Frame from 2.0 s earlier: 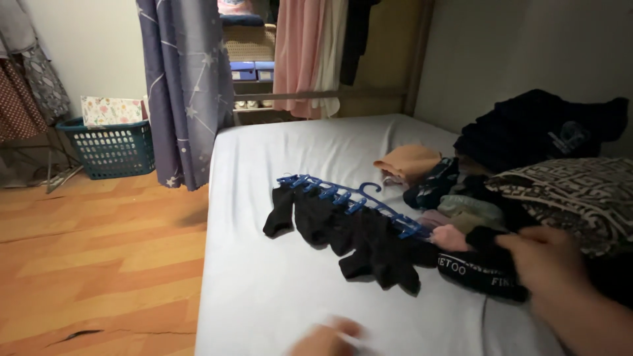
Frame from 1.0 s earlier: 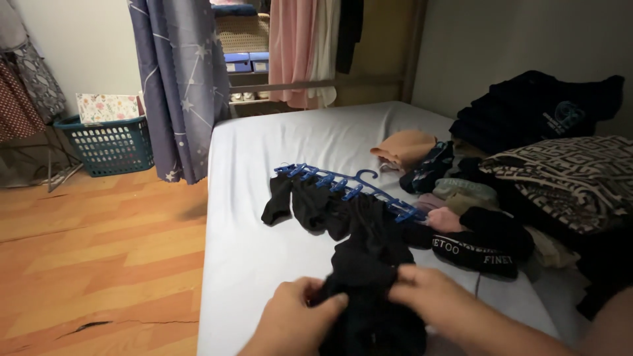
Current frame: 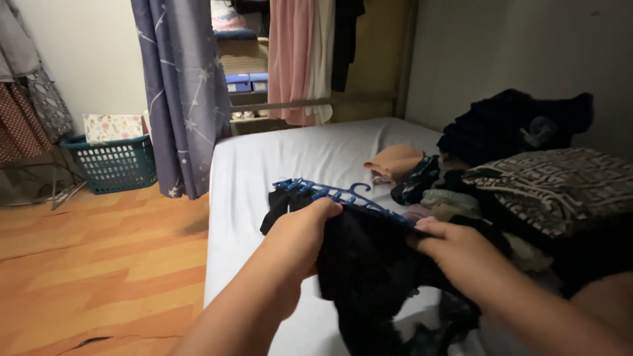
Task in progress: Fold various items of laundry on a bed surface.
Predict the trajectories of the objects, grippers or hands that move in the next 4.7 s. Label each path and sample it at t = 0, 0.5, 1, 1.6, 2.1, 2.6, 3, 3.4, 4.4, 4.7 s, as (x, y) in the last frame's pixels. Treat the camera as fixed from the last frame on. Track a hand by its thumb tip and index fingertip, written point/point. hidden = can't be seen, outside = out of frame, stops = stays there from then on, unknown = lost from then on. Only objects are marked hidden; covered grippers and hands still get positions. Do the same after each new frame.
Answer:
black lace underwear: (368, 267) (353, 206) (357, 174) (364, 198) (339, 132) (405, 143) (429, 168) (377, 180) (420, 192) (382, 224)
left hand: (333, 208)/(341, 226) (265, 162)/(277, 181) (256, 170)/(256, 160) (361, 79)/(356, 92) outside (208, 110)/(192, 131) (387, 129)/(395, 154) (260, 86)/(273, 96) (457, 63)/(464, 60) (474, 86)/(470, 80)
right hand: (423, 241)/(417, 228) (449, 173)/(441, 173) (465, 116)/(460, 126) (375, 138)/(358, 112) (443, 151)/(435, 165) (511, 66)/(510, 82) (434, 64)/(402, 87) (459, 124)/(445, 115) (492, 123)/(468, 128) (454, 112)/(430, 123)

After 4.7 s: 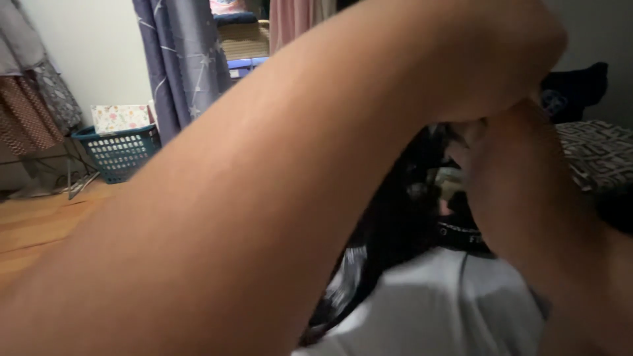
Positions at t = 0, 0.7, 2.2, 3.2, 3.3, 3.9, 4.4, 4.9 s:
black lace underwear: (396, 218) (410, 169) (182, 213) (327, 211) (313, 230) (325, 272) (330, 221) (335, 208)
left hand: (495, 70)/(491, 64) (375, 126)/(391, 141) (283, 137)/(284, 133) (257, 184)/(231, 185) (253, 180)/(238, 185) (247, 213)/(242, 237) (227, 125)/(228, 127) (204, 203)/(226, 203)
right hand: (471, 99)/(445, 111) (516, 103)/(477, 108) (471, 134)/(469, 125) (384, 145)/(384, 164) (384, 201)/(381, 199) (408, 210)/(406, 217) (413, 181)/(398, 190) (489, 114)/(489, 97)

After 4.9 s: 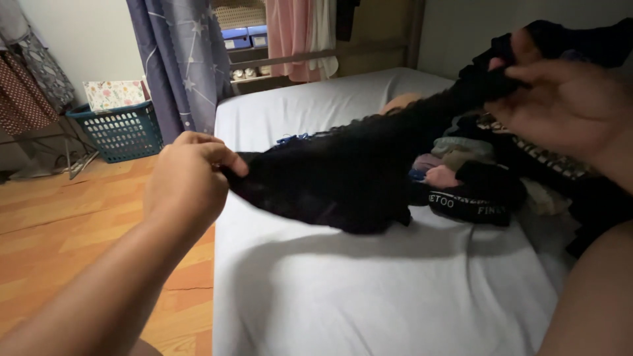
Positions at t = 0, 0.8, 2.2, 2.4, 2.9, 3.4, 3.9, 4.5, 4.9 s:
black lace underwear: (346, 173) (337, 177) (370, 142) (394, 163) (374, 160) (330, 143) (372, 124) (395, 155) (379, 157)
left hand: (209, 169)/(232, 169) (203, 127)/(210, 138) outside/(260, 19) (265, 88)/(274, 103) (257, 135)/(254, 146) (178, 48)/(207, 53) (179, 79)/(211, 83) (231, 66)/(247, 90) (197, 33)/(207, 68)
right hand: (518, 68)/(519, 47) (457, 195)/(506, 186) (428, 133)/(421, 145) (454, 112)/(433, 128) (477, 94)/(462, 97) (466, 134)/(462, 144) (536, 68)/(515, 68) (614, 19)/(567, 37) (579, 122)/(531, 121)

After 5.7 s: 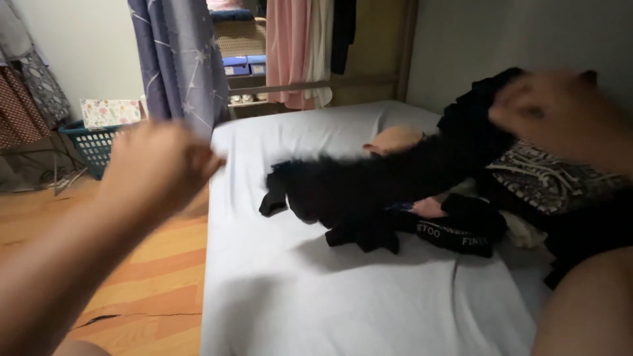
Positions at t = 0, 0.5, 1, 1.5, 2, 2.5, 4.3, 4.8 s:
black lace underwear: (401, 178) (426, 183) (382, 189) (205, 39) (61, 32) outside outside outside
left hand: (222, 165)/(206, 169) (398, 201)/(402, 183) (300, 214)/(301, 231) (80, 39)/(130, 37) outside outside outside outside
right hand: (496, 119)/(507, 121) (417, 127)/(426, 143) (429, 12)/(431, 68) outside outside outside unknown

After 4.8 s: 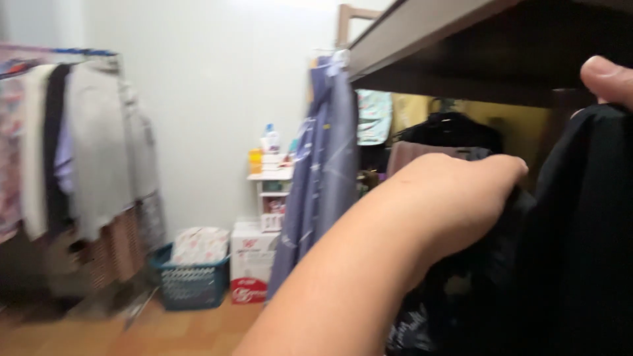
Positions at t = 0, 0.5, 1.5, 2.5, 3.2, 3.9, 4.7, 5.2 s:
black lace underwear: (544, 272) outside hidden hidden outside hidden outside outside
left hand: (477, 198)/(462, 237) outside/(630, 307) outside outside outside unknown

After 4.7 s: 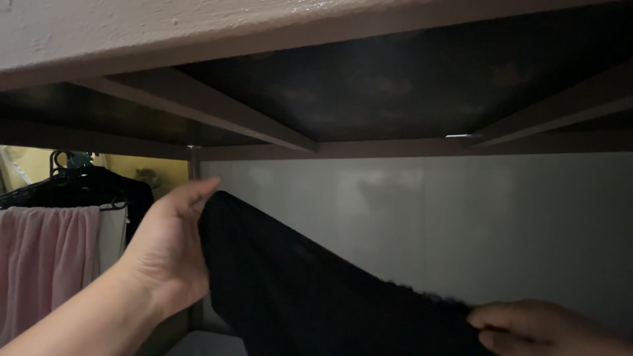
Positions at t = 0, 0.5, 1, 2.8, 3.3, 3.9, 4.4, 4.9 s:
black lace underwear: (312, 302) (353, 323) (377, 304) hidden hidden (404, 341) (413, 329) (372, 290)
left hand: (213, 183)/(230, 203) (263, 243)/(245, 279) (248, 254)/(241, 260) outside (265, 355)/outside (262, 351)/(276, 326) (291, 298)/(292, 317) (287, 234)/(280, 240)
right hand: (473, 333)/(475, 345) (498, 308)/(511, 320) (536, 273)/(546, 275) (532, 353)/(532, 350) outside (539, 302)/(532, 313) (552, 286)/(536, 289) (467, 273)/(496, 265)

